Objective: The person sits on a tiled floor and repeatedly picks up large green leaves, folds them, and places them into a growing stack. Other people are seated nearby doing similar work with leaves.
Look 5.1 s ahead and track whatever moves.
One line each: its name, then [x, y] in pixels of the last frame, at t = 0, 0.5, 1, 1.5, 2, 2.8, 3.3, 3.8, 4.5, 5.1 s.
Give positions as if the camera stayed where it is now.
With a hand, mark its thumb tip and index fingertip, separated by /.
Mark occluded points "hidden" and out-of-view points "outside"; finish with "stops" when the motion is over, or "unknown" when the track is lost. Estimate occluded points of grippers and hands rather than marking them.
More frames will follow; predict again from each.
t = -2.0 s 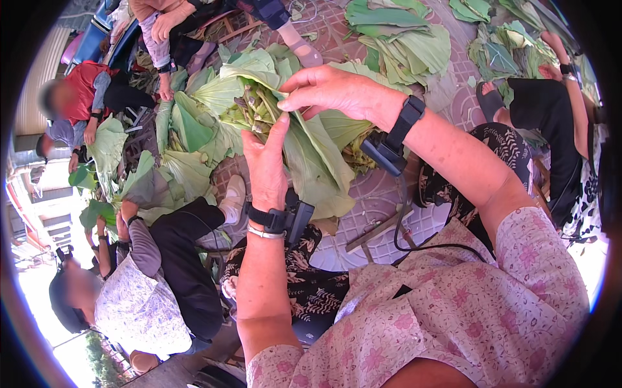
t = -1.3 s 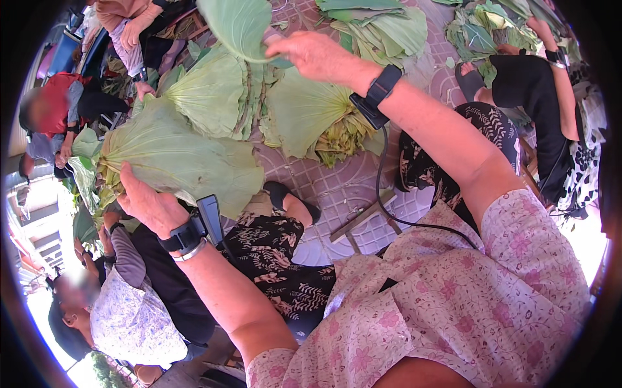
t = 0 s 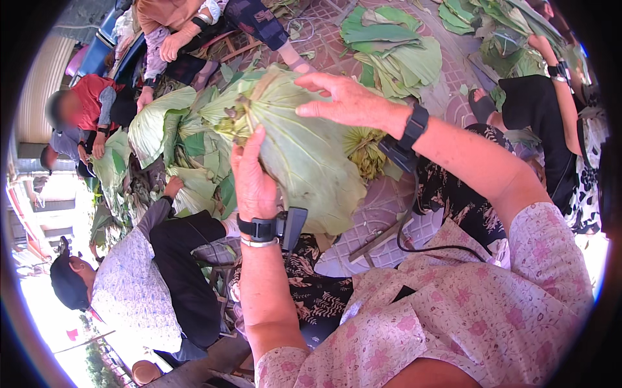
bunch of folded lotus leaves: [296, 145] [310, 142] [303, 136] [229, 157] [244, 168] [285, 149] [297, 160] [308, 176] [312, 183] [247, 165]
broad green lotus leaf: [348, 113] [368, 93] [368, 93] [368, 93] hidden hidden hidden hidden hidden hidden
pale green lotus leaf: hidden [347, 159] [352, 158] [349, 97] [331, 123] [359, 101] [359, 101] hidden hidden hidden
pale green lotus leaf: hidden hidden hidden hidden hidden hidden hidden [319, 155] [330, 140] [341, 128]
left hand: [260, 128]/[257, 117] [299, 127]/[294, 113] [287, 121]/[288, 109] [169, 148]/[176, 144] [198, 184]/[175, 153] [241, 131]/[239, 123] [283, 129]/[270, 112] [285, 129]/[277, 119] [275, 128]/[273, 121] [182, 149]/[183, 146]
right hand: [302, 112]/[300, 82] [299, 126]/[304, 111] [314, 109]/[322, 101] [336, 57]/[342, 56] [357, 119]/[360, 118] [290, 121]/[295, 106] [285, 141]/[291, 118] [302, 130]/[304, 113] [309, 111]/[307, 94] [330, 78]/[332, 72]

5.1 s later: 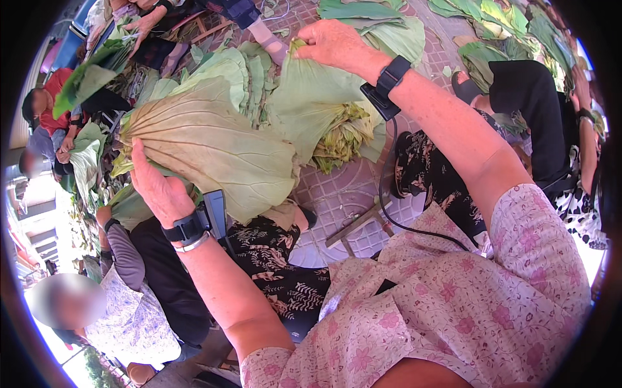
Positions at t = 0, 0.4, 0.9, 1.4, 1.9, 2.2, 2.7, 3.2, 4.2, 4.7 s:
bunch of folded lotus leaves: [209, 150] [222, 153] [220, 156] [229, 159] [237, 157] [254, 152] [256, 143] [248, 143] [187, 166] [203, 162]
pale green lotus leaf: [306, 102] [296, 105] [303, 104] [306, 102] [328, 77] [328, 77] [328, 77] [328, 77] [328, 77] hidden
brown-veined lotus leaf: hidden hidden hidden hidden hidden [270, 161] [277, 162] [293, 163] [272, 62] [298, 105]
brown-veined lotus leaf: hidden hidden hidden hidden hidden hidden hidden hidden [148, 142] [170, 125]
left hand: [139, 138]/[142, 134] [165, 162]/[144, 135] [160, 149]/[151, 135] [171, 172]/[150, 133] [186, 155]/[168, 125] [216, 116]/[209, 105] [249, 113]/[235, 94] [225, 112]/[225, 106] [146, 191]/[116, 174] [150, 185]/[121, 164]
right hand: [300, 52]/[303, 45] [332, 75]/[338, 79] [336, 88]/[339, 91] [331, 98]/[335, 101] [317, 83]/[322, 78] [228, 115]/[240, 90] [237, 94]/[254, 96] [249, 76]/[243, 75] [292, 22]/[302, 25] [333, 82]/[335, 87]

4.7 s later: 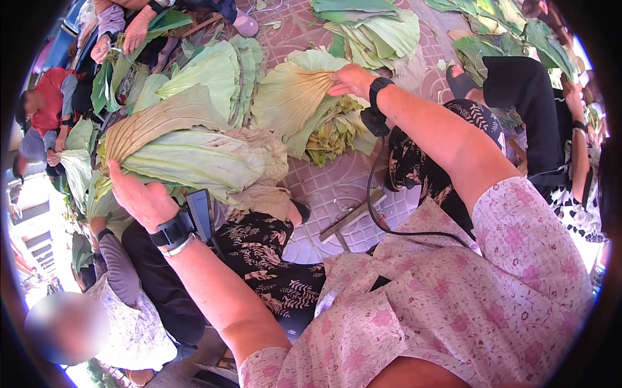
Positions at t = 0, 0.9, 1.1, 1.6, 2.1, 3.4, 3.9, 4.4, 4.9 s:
bunch of folded lotus leaves: [194, 155] [244, 153] [263, 153] [263, 160] [216, 144] [197, 156] [204, 160] [254, 145] [232, 137]
brown-veined lotus leaf: [292, 97] [305, 120] [305, 120] [305, 120] [305, 120] hidden hidden hidden hidden
brown-veined lotus leaf: [160, 118] [226, 99] [265, 110] [280, 121] [290, 83] [292, 108] [290, 109] [292, 115] [295, 123]
ribbed lotus leaf with dry edge: hidden hidden hidden hidden [220, 138] [198, 148] [204, 152] [261, 139] [263, 139]
left hand: [141, 181]/[112, 159] [165, 117]/[179, 106] [209, 105]/[211, 91] [241, 119]/[229, 91] [172, 126]/[162, 119] [150, 179]/[135, 151] [156, 155]/[146, 139] [214, 112]/[206, 97] [208, 105]/[212, 95]
right hand: [328, 74]/[329, 79] [238, 89]/[236, 71] [239, 101]/[227, 71] [250, 104]/[225, 82] [278, 39]/[286, 27] [326, 80]/[326, 81] [340, 87]/[345, 89] [241, 113]/[222, 62] [255, 104]/[237, 57]

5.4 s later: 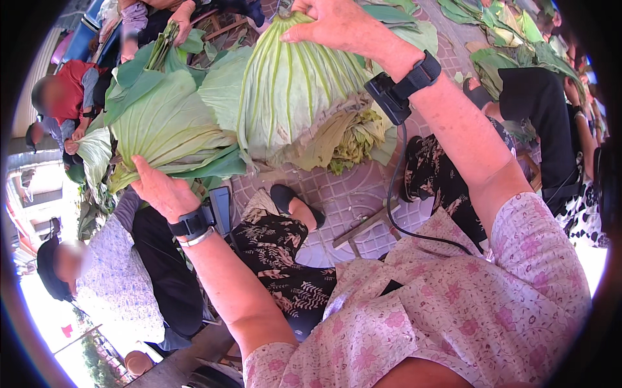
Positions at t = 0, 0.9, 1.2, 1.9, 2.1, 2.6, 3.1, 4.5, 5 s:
bunch of folded lotus leaves: [175, 136] [188, 144] [197, 143] [277, 142] [281, 147] [275, 145] [290, 154] [204, 145] [254, 135]
ribbed lotus leaf with dry edge: [292, 87] [312, 111] [317, 113] [341, 73] [341, 73] [341, 73] [341, 73] hidden hidden
light green lotus leaf: hidden hidden hidden hidden hidden [311, 134] [321, 123] [314, 115] [318, 114]
left hand: [140, 158]/[144, 159] [165, 176]/[137, 156] [173, 162]/[146, 146] [245, 104]/[243, 90] [249, 99]/[249, 88] [254, 107]/[249, 96] [266, 108]/[264, 96] [167, 146]/[155, 142] [216, 113]/[213, 106]
right hand: [285, 38]/[298, 19] [351, 95]/[356, 100] [362, 101]/[368, 106] [262, 113]/[256, 82] [264, 114]/[257, 86] [271, 101]/[254, 78] [299, 105]/[285, 86] [347, 91]/[347, 93] [303, 70]/[304, 69]

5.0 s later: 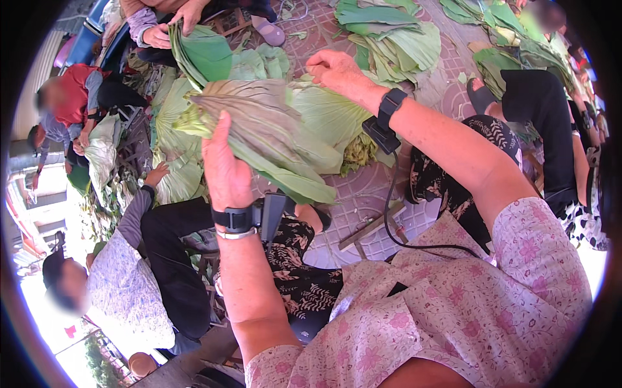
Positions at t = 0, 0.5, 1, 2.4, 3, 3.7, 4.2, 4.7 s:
bunch of folded lotus leaves: [262, 136] [291, 142] [243, 122] [224, 146] [225, 146] [228, 144] [239, 140] [256, 134]
wrinkled brown-green lotus leaf: hidden [312, 134] [320, 124] [326, 121] [320, 124] [318, 123] [319, 124] [319, 115]
left hand: [224, 113]/[221, 106] [271, 107]/[271, 91] [207, 117]/[208, 109] [188, 154]/[173, 142] [189, 170]/[170, 142] [199, 167]/[180, 138] [203, 152]/[186, 131] [214, 119]/[212, 115]
right hand: [311, 71]/[312, 70] [274, 98]/[281, 81] [305, 58]/[317, 53] [355, 87]/[356, 87] [338, 115]/[334, 112] [333, 118]/[327, 115] [326, 123]/[323, 120] [330, 112]/[331, 106]

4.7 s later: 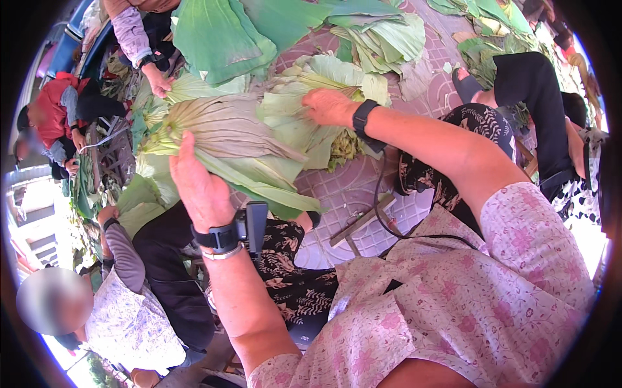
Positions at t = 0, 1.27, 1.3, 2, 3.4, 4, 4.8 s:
bunch of folded lotus leaves: [233, 145] [297, 159] [296, 159] [249, 167] [285, 176] [309, 184] [200, 182]
wrinkled brown-green lotus leaf: [296, 116] hidden hidden [313, 144] hidden hidden hidden
dark grey-green lotus leaf: hidden [316, 111] [317, 112] [310, 63] [324, 120] [343, 132] [343, 132]
left hand: [188, 135]/[186, 129] [271, 129]/[268, 115] [268, 129]/[265, 115] [208, 135]/[209, 129] [258, 135]/[264, 129] [317, 144]/[314, 131] [120, 163]/[134, 158]
right hand: [308, 113]/[309, 107] [310, 96]/[286, 76] [313, 92]/[284, 72] [345, 36]/[335, 11] [337, 74]/[328, 72] [292, 115]/[289, 99] [295, 84]/[287, 77]

